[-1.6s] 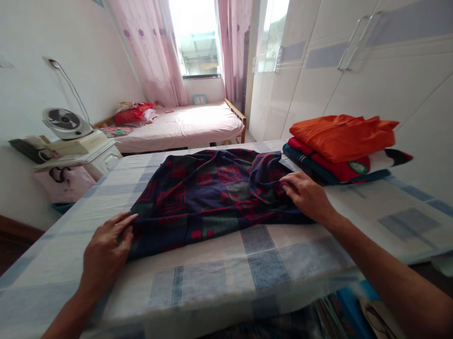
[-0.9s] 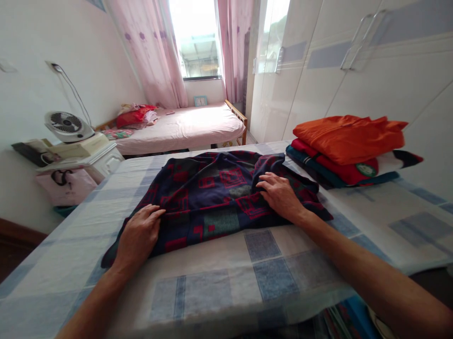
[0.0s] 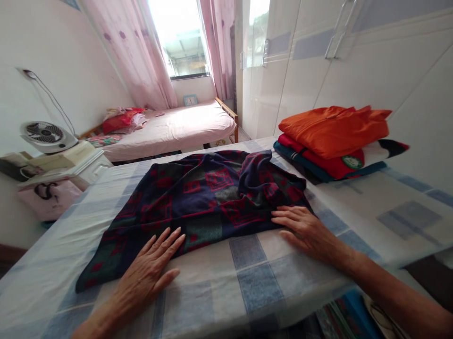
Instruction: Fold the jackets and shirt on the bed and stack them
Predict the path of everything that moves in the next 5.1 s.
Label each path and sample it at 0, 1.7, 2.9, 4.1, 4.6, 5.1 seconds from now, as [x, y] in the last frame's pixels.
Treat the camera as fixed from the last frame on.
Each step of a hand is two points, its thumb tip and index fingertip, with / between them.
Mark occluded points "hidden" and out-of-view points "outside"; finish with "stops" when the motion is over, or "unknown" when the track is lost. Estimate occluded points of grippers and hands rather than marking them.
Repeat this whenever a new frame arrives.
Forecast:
right hand: [283, 229]/[274, 222] [288, 220]/[282, 222] [279, 205]/[275, 207] [268, 199]/[265, 201] stops

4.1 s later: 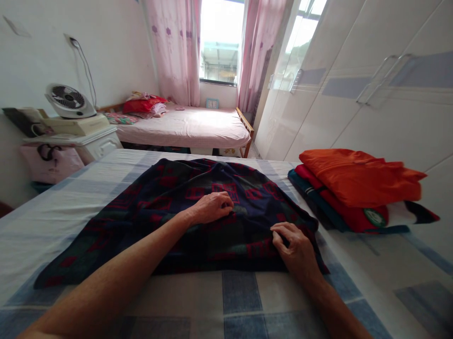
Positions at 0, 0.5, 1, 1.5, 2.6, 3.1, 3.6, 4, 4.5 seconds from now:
dark navy and red plaid shirt: [202, 221] [202, 221] [203, 224] [206, 218] [204, 215] [199, 217] [197, 210] [189, 197] [192, 208]
left hand: [230, 209]/[232, 210] [229, 206]/[226, 212] [225, 209]/[223, 215] [218, 201]/[219, 199] [135, 232]/[131, 232] [129, 187]/[133, 183] [159, 166]/[162, 168] [123, 148]/[123, 157] [142, 172]/[143, 173]
right hand: [275, 233]/[270, 233] [276, 233]/[270, 233] [276, 233]/[271, 234] [278, 232]/[273, 225] [267, 237]/[270, 236] [275, 202]/[276, 200] [237, 165]/[239, 162] [261, 139]/[258, 142] [245, 162]/[246, 165]

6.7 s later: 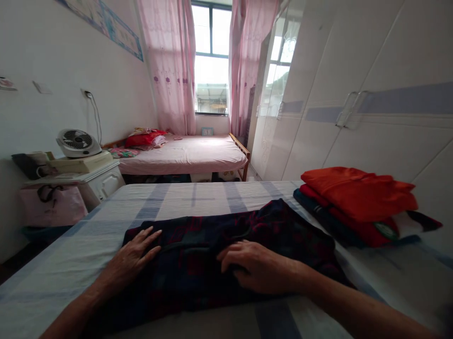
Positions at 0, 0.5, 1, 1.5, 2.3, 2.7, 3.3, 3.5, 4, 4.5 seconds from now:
dark navy and red plaid shirt: [219, 256] [230, 257] [225, 259] [219, 262] [223, 259] [226, 257] [223, 259] [230, 257] [234, 257] [238, 256]
left hand: [158, 245]/[161, 229] [232, 252]/[237, 219] [172, 254]/[166, 249] unknown
right hand: [240, 263]/[226, 265] [289, 227]/[274, 222] [289, 224]/[283, 222] [279, 211]/[277, 213] [276, 206]/[278, 214] [276, 203]/[278, 206] [274, 225]/[270, 213] [320, 230]/[319, 222] [330, 236]/[325, 231] [329, 237]/[324, 234]

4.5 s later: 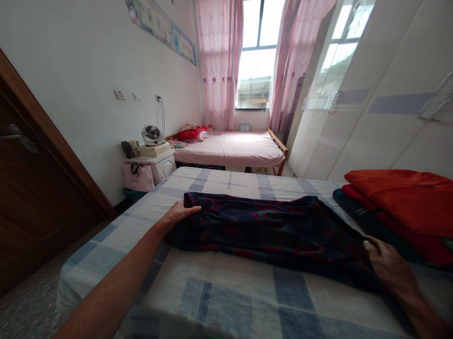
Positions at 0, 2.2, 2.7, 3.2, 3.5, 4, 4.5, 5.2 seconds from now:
dark navy and red plaid shirt: [262, 231] [261, 232] [263, 231] [266, 231] [263, 233] [264, 233] [297, 229] [306, 243]
left hand: [202, 206]/[198, 210] [190, 190]/[189, 199] [193, 197]/[193, 202] [199, 207]/[195, 210] [201, 209]/[195, 210] [206, 207]/[204, 203] [300, 184]/[298, 182] [265, 211]/[257, 211]

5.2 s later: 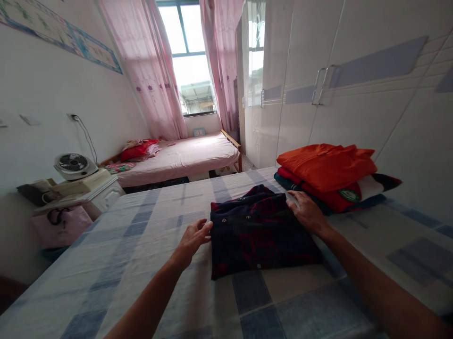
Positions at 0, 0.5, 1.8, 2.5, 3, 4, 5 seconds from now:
dark navy and red plaid shirt: [260, 234] [261, 227] [198, 180] [213, 255] [210, 244] [215, 254] [207, 254]
left hand: [214, 220]/[210, 221] [222, 225]/[220, 224] [153, 152]/[152, 143] [172, 233]/[168, 230] [253, 300]/[262, 266] [204, 264]/[206, 240] [177, 251]/[184, 254]
right hand: [288, 201]/[286, 193] [275, 186]/[275, 183] [232, 134]/[224, 128] [251, 209]/[248, 204] [228, 195]/[228, 197] [261, 248]/[265, 252] [227, 229]/[221, 240]

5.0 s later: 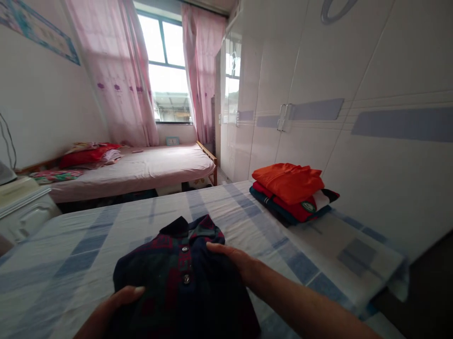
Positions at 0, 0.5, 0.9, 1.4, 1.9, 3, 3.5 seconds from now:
dark navy and red plaid shirt: [184, 282] [242, 154] [267, 167] [293, 179] [293, 179] [291, 181] [258, 204]
left hand: [146, 285]/[154, 287] [209, 155]/[206, 154] [211, 239]/[210, 236] [184, 257]/[186, 246] [186, 257]/[188, 244] [184, 257]/[187, 245] [189, 253]/[188, 233]

